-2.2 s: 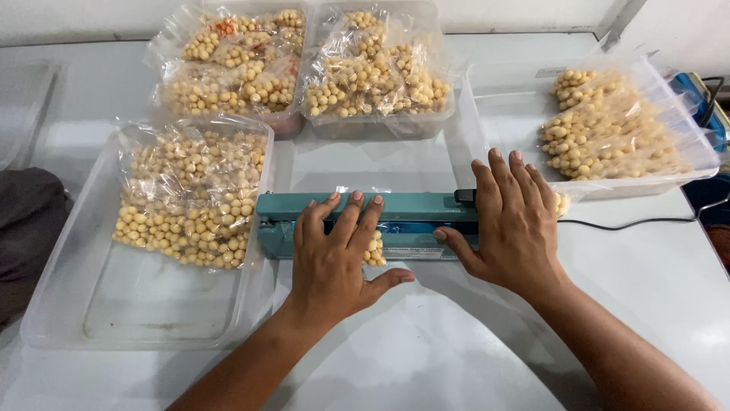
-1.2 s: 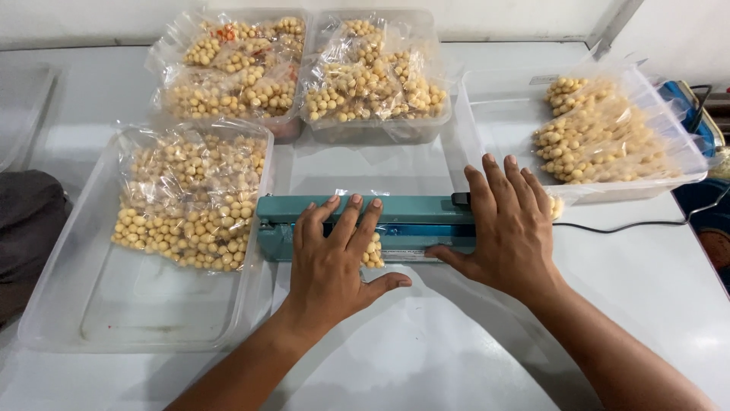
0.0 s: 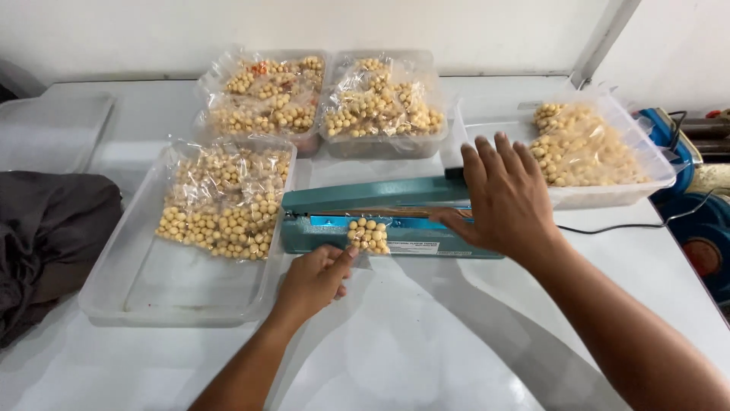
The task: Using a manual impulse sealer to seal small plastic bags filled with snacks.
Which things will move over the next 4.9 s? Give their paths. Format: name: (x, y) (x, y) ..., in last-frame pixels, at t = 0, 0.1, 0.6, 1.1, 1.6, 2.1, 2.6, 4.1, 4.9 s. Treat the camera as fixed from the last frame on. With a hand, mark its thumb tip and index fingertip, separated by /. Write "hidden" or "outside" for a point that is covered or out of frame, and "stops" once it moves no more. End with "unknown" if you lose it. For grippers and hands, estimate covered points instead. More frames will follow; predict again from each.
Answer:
teal impulse sealer with hinged arm: (399, 199) (401, 189) (405, 179) stops
small clear bag of snack balls: (367, 234) (368, 233) (366, 233) (366, 227) (359, 225) (355, 222) (340, 225) (364, 245) (358, 250)
left hand: (357, 249)/(346, 263) (359, 246)/(354, 264) (350, 241)/(359, 255) (352, 238)/(361, 254) (344, 230)/(363, 243) (345, 236)/(357, 242) (340, 243)/(350, 241) (361, 260)/(357, 251) (351, 255)/(349, 249)
right hand: (430, 213)/(466, 147) (437, 197)/(460, 130) (393, 247)/(405, 239) (374, 229)/(376, 248) (373, 220)/(385, 238) (353, 219)/(369, 225) (349, 248)/(357, 234) (375, 256)/(375, 245) (372, 256)/(373, 241)

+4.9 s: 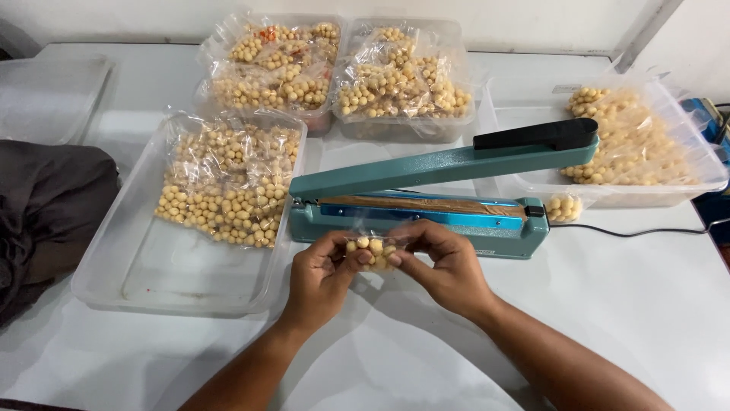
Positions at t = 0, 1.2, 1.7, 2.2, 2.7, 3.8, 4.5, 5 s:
small clear bag of snack balls: (372, 247) (370, 254) (366, 249) (362, 256) (362, 255) (357, 253) (366, 247) (362, 244)
left hand: (364, 252)/(362, 246) (376, 268)/(369, 238) (373, 267)/(356, 235) (366, 263)/(361, 242) (365, 266)/(357, 241) (372, 265)/(361, 239) (359, 252)/(354, 272) (357, 254)/(354, 266)
right hand: (388, 256)/(390, 240) (425, 226)/(407, 200) (409, 240)/(396, 220) (411, 245)/(399, 214) (409, 247)/(397, 222) (412, 244)/(409, 204) (413, 236)/(407, 250) (414, 237)/(410, 245)

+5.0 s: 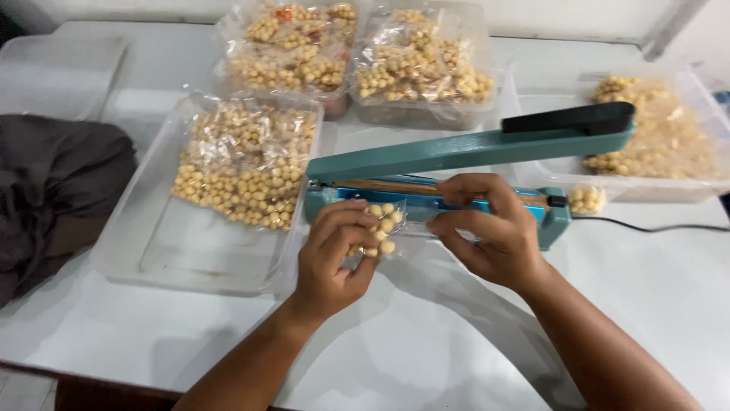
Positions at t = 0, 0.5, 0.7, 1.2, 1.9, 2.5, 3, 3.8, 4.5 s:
small clear bag of snack balls: (383, 228) (273, 192) hidden hidden hidden hidden hidden hidden hidden
small clear bag of snack balls: hidden hidden hidden hidden hidden (637, 101) (714, 114) (444, 237) (451, 247)
left hand: (377, 238)/(374, 249) (312, 206)/(272, 192) (318, 211)/(279, 193) (429, 283)/(418, 246) (477, 277)/(475, 254) (464, 275)/(462, 245) (484, 284)/(482, 253) (458, 274)/(445, 226) (459, 286)/(455, 230)
right hand: (436, 222)/(433, 230) (427, 227)/(421, 214) (427, 229)/(424, 220) (666, 152)/(669, 155) (663, 101)/(632, 80) (665, 68)/(652, 76) outside (480, 273)/(483, 246) (473, 282)/(468, 242)

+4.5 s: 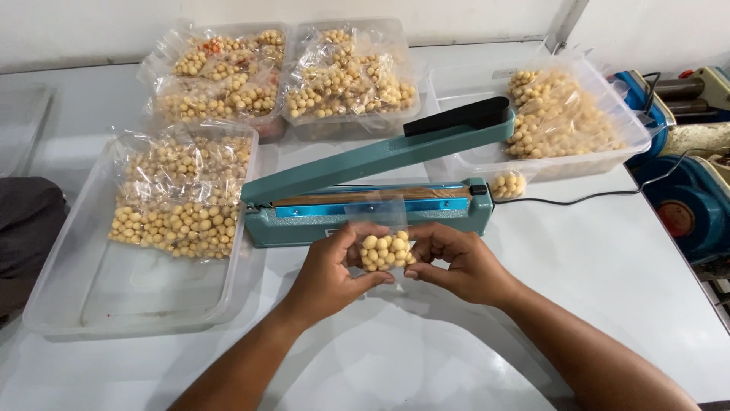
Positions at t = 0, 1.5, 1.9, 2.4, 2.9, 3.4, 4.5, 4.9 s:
small clear bag of snack balls: (384, 243) (386, 246) (366, 225) (368, 230) (371, 227) (353, 217) (340, 214) (338, 214)
left hand: (394, 279)/(385, 226) (372, 241)/(378, 234) (348, 213)/(354, 219) (344, 212)/(348, 225) (384, 249)/(376, 247) (363, 225)/(359, 236) (350, 233)/(348, 232) (348, 233)/(347, 233)
right hand: (410, 273)/(400, 236) (404, 246)/(408, 239) (390, 217)/(387, 219) (390, 216)/(386, 227) (394, 209)/(386, 222) (384, 219)/(381, 226) (409, 172)/(423, 151) (375, 153)/(410, 85)

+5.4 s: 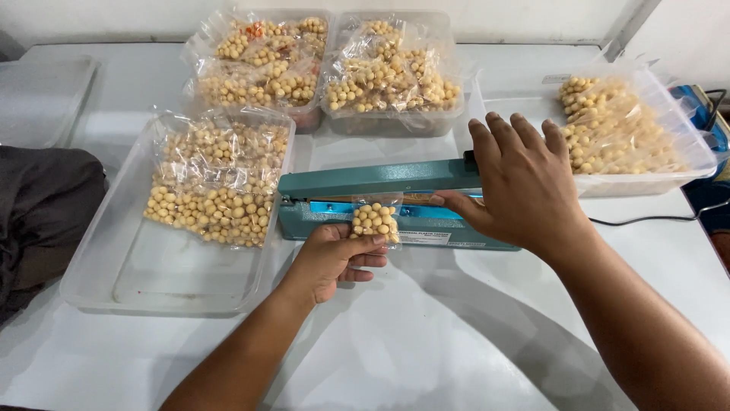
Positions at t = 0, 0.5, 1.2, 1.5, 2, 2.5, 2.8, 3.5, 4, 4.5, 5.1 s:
teal impulse sealer with hinged arm: (411, 183) (409, 184) (409, 189) (409, 189) (409, 192) (408, 194) (408, 195) (410, 198) stops
left hand: (384, 236)/(381, 236) (382, 237)/(379, 236) (380, 235)/(379, 235) (379, 234)/(379, 234) (378, 231)/(380, 233) (380, 231)/(380, 233) (381, 232)/(380, 233) (382, 243)/(328, 234) (418, 259)/(385, 179) (421, 260)/(387, 177) (407, 260)/(388, 179)
right hand: (436, 196)/(477, 125) (437, 194)/(478, 134) (435, 203)/(476, 142) (435, 204)/(476, 143) (437, 205)/(477, 143) (438, 207)/(476, 145) (434, 215)/(475, 149) (427, 230)/(472, 150) (429, 232)/(473, 144) (430, 244)/(475, 150) (431, 245)/(477, 156)

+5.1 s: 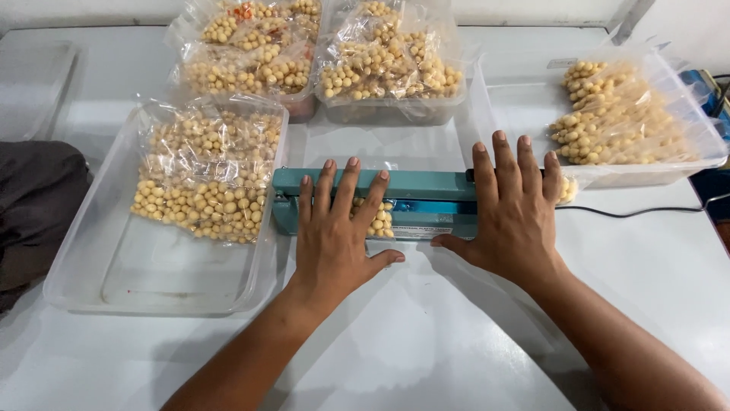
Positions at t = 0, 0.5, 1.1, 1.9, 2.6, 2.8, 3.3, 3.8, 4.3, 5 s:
teal impulse sealer with hinged arm: (411, 193) (410, 192) (412, 193) (412, 193) (412, 190) (411, 191) (414, 190) (409, 160) (419, 154) (419, 154)
small clear bag of snack balls: (381, 219) (381, 219) (381, 219) (381, 219) (381, 219) (381, 219) (381, 219) (381, 219) (372, 212) (362, 206)
left hand: (404, 257)/(385, 174) (410, 236)/(385, 174) (410, 236)/(387, 175) (414, 241)/(387, 175) (419, 248)/(386, 172) (421, 251)/(386, 172) (399, 249)/(380, 176) (399, 244)/(356, 210) (363, 222)/(337, 242) (346, 203)/(359, 227)
right hand: (430, 241)/(479, 148) (438, 219)/(478, 145) (442, 214)/(480, 148) (442, 214)/(481, 152) (443, 213)/(481, 153) (442, 215)/(482, 153) (442, 210)/(484, 147) (436, 162)/(477, 96) (400, 230)/(405, 226) (381, 197)/(384, 226)

